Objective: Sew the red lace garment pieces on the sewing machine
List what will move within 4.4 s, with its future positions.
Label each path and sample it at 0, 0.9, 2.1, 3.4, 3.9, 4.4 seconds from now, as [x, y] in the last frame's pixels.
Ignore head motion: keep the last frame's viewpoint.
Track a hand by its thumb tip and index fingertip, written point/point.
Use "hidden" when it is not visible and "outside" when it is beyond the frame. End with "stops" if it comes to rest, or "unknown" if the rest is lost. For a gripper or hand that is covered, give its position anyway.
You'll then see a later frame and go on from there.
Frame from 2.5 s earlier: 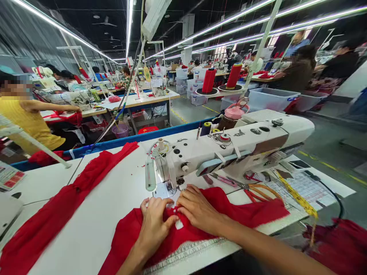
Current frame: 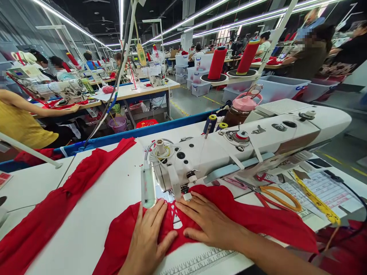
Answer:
left hand: [171, 229]/[168, 203] [171, 228]/[168, 204] [170, 228]/[173, 209] [170, 209]/[173, 211] [168, 205]/[171, 212] [167, 207]/[170, 213]
right hand: [185, 235]/[176, 204] [185, 234]/[175, 204] [186, 232]/[176, 207] [179, 207]/[174, 204] [180, 204]/[178, 209] [180, 203]/[176, 207]

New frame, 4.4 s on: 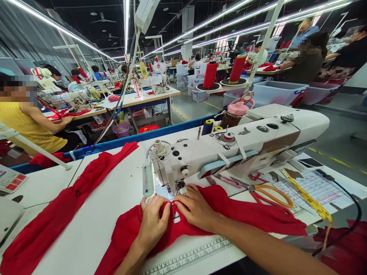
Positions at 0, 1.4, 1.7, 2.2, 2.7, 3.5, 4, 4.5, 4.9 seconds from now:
left hand: [166, 203]/[169, 210] [167, 215]/[167, 201] [167, 216]/[168, 206] [166, 216]/[168, 206] [166, 216]/[168, 205] [169, 218]/[168, 203] [168, 218]/[173, 205] stops
right hand: [178, 200]/[175, 204] [177, 218]/[175, 204] [177, 216]/[179, 207] [177, 214]/[180, 208] [177, 217]/[179, 207] [177, 225]/[178, 206] [177, 223]/[179, 206] [178, 221]/[177, 206] [177, 220]/[175, 204]

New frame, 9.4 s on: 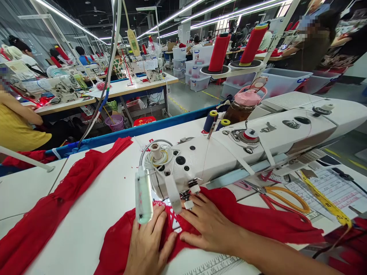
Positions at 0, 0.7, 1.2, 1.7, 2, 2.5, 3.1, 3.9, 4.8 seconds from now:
left hand: [168, 229]/[167, 211] [170, 233]/[166, 213] [158, 236]/[171, 235] [168, 242]/[175, 237] [169, 234]/[174, 236] [168, 236]/[169, 216] [171, 241]/[167, 213] [169, 243]/[171, 224] [159, 241]/[171, 242]
right hand: [181, 236]/[178, 213] [181, 235]/[176, 215] [181, 240]/[173, 233] [184, 240]/[175, 217] [186, 230]/[175, 216] [186, 245]/[175, 210] stops

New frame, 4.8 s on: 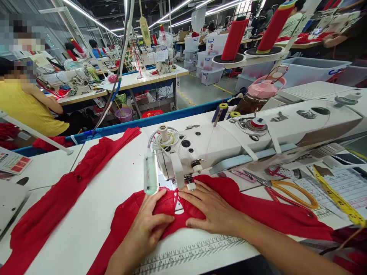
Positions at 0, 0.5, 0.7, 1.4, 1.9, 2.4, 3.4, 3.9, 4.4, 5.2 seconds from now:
red lace garment with crisscross straps: [181, 218] [180, 219] [180, 219] [182, 219] [181, 217] [178, 211] [176, 209] [176, 207] [177, 209] [184, 205]
left hand: [163, 218]/[174, 220] [163, 238]/[176, 221] [163, 238]/[177, 220] [172, 207]/[178, 204] [172, 212]/[172, 195] [169, 208]/[174, 205] [182, 229]/[175, 210] [178, 224]/[173, 206] [177, 224]/[174, 206] [187, 223]/[184, 207]
right hand: [187, 225]/[178, 194] [187, 223]/[178, 194] [187, 223]/[177, 195] [185, 206]/[178, 199] [184, 215]/[178, 197] [185, 210]/[182, 213] [178, 206]/[169, 200] [178, 205]/[169, 199] [182, 211]/[169, 197] [186, 211]/[182, 195]

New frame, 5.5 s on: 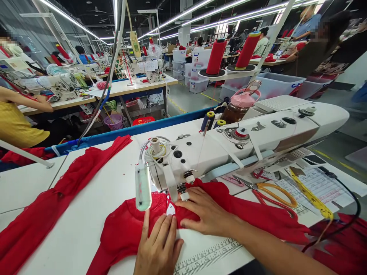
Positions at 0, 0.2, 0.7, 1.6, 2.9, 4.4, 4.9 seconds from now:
red lace garment with crisscross straps: [179, 216] [177, 220] [177, 224] [177, 222] [176, 223] hidden [174, 232]
left hand: [181, 237]/[179, 221] [164, 226]/[171, 213] [167, 226]/[164, 200] [167, 226]/[163, 200] [164, 223]/[165, 202] unknown
right hand: [181, 224]/[175, 205] [184, 214]/[176, 203] [184, 232]/[176, 200] [184, 230]/[177, 202] [186, 233]/[175, 202] unknown

